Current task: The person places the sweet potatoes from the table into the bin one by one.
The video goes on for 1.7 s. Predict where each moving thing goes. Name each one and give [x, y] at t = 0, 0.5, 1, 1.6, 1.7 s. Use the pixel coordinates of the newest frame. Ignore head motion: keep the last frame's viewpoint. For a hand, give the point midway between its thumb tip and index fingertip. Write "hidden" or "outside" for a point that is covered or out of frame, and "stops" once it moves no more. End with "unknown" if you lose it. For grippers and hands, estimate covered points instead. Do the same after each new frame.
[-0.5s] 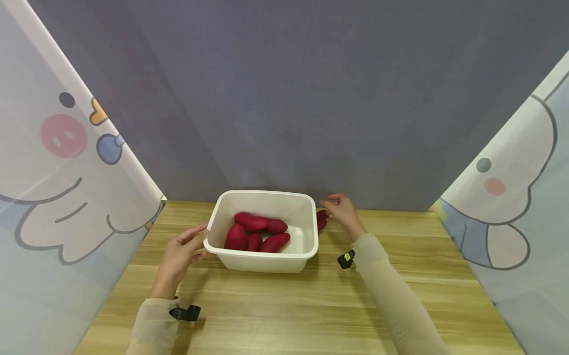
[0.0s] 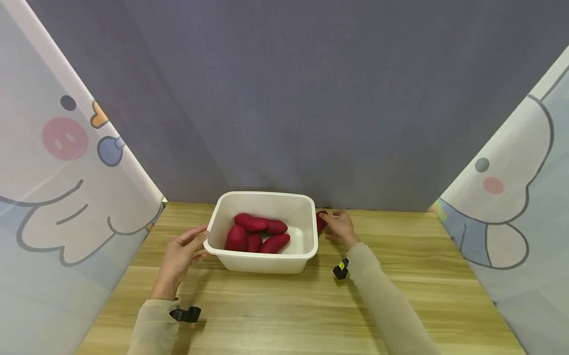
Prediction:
dark red sweet potato: [321, 222] [321, 223] [326, 223] [325, 196] [320, 193]
right hand: [328, 215] [324, 218] [332, 217] [331, 187] [326, 183]

